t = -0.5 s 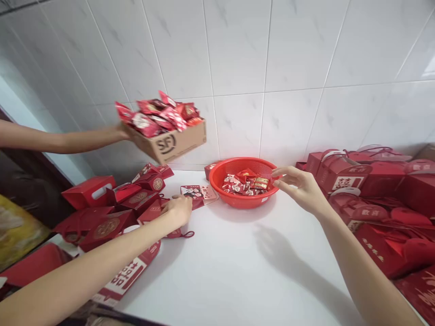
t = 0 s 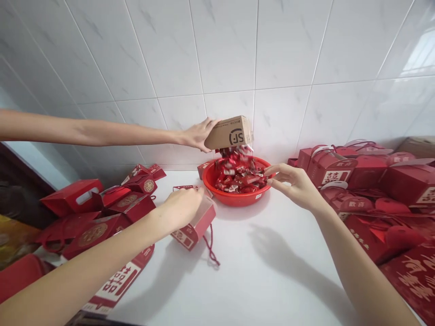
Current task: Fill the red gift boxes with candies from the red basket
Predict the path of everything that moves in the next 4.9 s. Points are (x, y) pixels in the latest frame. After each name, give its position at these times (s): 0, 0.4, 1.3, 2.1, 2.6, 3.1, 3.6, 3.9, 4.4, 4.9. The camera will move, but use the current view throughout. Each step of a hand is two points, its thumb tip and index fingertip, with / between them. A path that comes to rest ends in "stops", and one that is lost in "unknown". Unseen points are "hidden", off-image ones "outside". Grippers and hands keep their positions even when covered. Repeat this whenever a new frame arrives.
red gift box with cord handle: hidden (230, 224) (243, 227) (245, 231) (241, 233) stops
handful of small red wrapped candies: hidden hidden hidden hidden hidden hidden (238, 173) (237, 168) (246, 167) (249, 170)
right hand: (266, 180)/(265, 178) (254, 190)/(262, 190) (242, 205)/(251, 205) (261, 236)/(250, 217) (256, 187)/(254, 188) (245, 188)/(243, 180) (248, 174)/(245, 171) (235, 174)/(238, 169) (242, 166)/(250, 170) (247, 168)/(252, 168)

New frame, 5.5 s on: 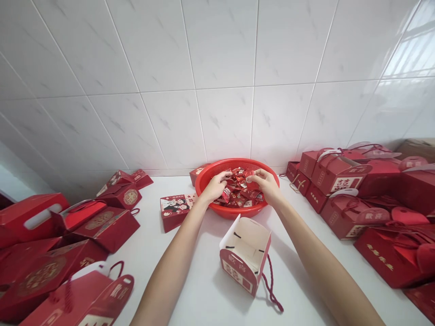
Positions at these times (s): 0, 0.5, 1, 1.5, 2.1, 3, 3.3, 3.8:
left hand: (224, 182)/(233, 174) (234, 197)/(242, 190) (236, 201)/(243, 198) (239, 183)/(236, 183) (241, 184)/(240, 177) (236, 202)/(244, 191) stops

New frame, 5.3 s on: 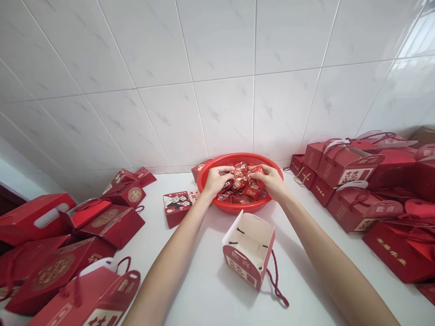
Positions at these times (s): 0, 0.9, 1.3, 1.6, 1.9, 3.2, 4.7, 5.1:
left hand: (234, 176)/(236, 170) (231, 192)/(237, 186) (233, 194)/(237, 182) (230, 186)/(238, 180) (233, 172)/(233, 168) (232, 186)/(244, 182) (245, 180)/(241, 190) (245, 181)/(243, 187)

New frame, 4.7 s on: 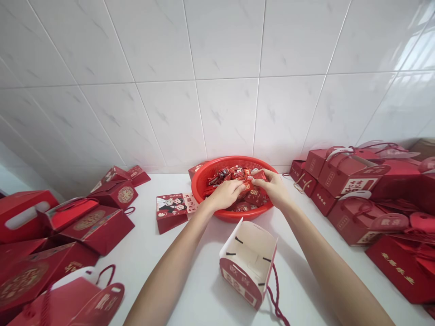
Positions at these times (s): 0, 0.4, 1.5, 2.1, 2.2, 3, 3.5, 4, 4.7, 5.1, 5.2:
left hand: (245, 184)/(241, 195) (246, 185)/(243, 191) (244, 179)/(243, 174) (247, 183)/(244, 173) (246, 181)/(243, 172) (250, 183)/(245, 188) (232, 205)/(237, 197) (234, 182)/(231, 181) (230, 184)/(233, 183) (225, 186)/(229, 184) (225, 195)/(230, 191)
right hand: (252, 179)/(251, 175) (252, 179)/(251, 175) (251, 180)/(252, 176) (245, 180)/(252, 185) (243, 182)/(252, 187) (245, 181)/(247, 183) (246, 180)/(250, 182) (245, 179)/(248, 184) (251, 172)/(247, 176) stops

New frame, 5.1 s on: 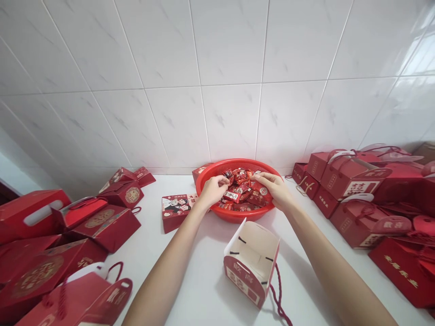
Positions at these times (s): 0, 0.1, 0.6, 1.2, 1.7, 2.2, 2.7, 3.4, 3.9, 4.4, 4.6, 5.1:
handful of small red wrapped candies: (258, 178) (259, 177) (259, 176) (259, 176) (260, 177) (259, 176) (257, 182) (252, 257) stops
bunch of red and white candy packets: hidden hidden hidden hidden hidden hidden hidden hidden (228, 186) (236, 189) (239, 185) (250, 178)
left hand: (229, 187)/(232, 185) (228, 196)/(233, 192) (230, 206)/(236, 190) (228, 182)/(231, 175) (234, 200)/(242, 190) (240, 187)/(238, 181) (240, 186)/(237, 181) (240, 188)/(238, 185) (229, 176)/(229, 174) (238, 185)/(234, 179) (236, 184)/(236, 182) (234, 209)/(236, 207)
right hand: (253, 175)/(251, 178) (253, 175)/(251, 178) (253, 175)/(251, 179) (252, 176)/(252, 179) (252, 176)/(252, 180) (255, 172)/(251, 178) (250, 190)/(247, 183) (246, 226)/(242, 228) (252, 187)/(249, 190) (236, 191)/(239, 184) (240, 191)/(243, 183) (247, 182)/(252, 177)

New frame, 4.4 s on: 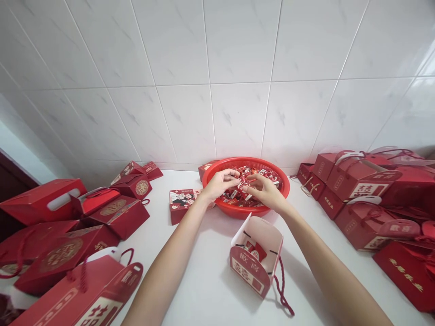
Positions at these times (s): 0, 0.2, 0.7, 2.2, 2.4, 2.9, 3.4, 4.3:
bunch of red and white candy packets: (241, 187) (244, 183) (256, 177) (255, 174) (254, 172) (256, 174) (257, 175) (262, 210)
left hand: (244, 183)/(239, 177) (241, 182)/(241, 180) (239, 206)/(241, 204) (241, 177)/(244, 178) (241, 173)/(243, 172) (248, 178)/(247, 171) (248, 173)/(250, 173) (250, 219)/(247, 216)
right hand: (241, 188)/(245, 182) (245, 188)/(248, 181) (252, 180)/(257, 176) (254, 178)/(256, 175) (255, 178)/(256, 174) (255, 178)/(258, 174) (260, 176)/(260, 172) (270, 221)/(259, 207)

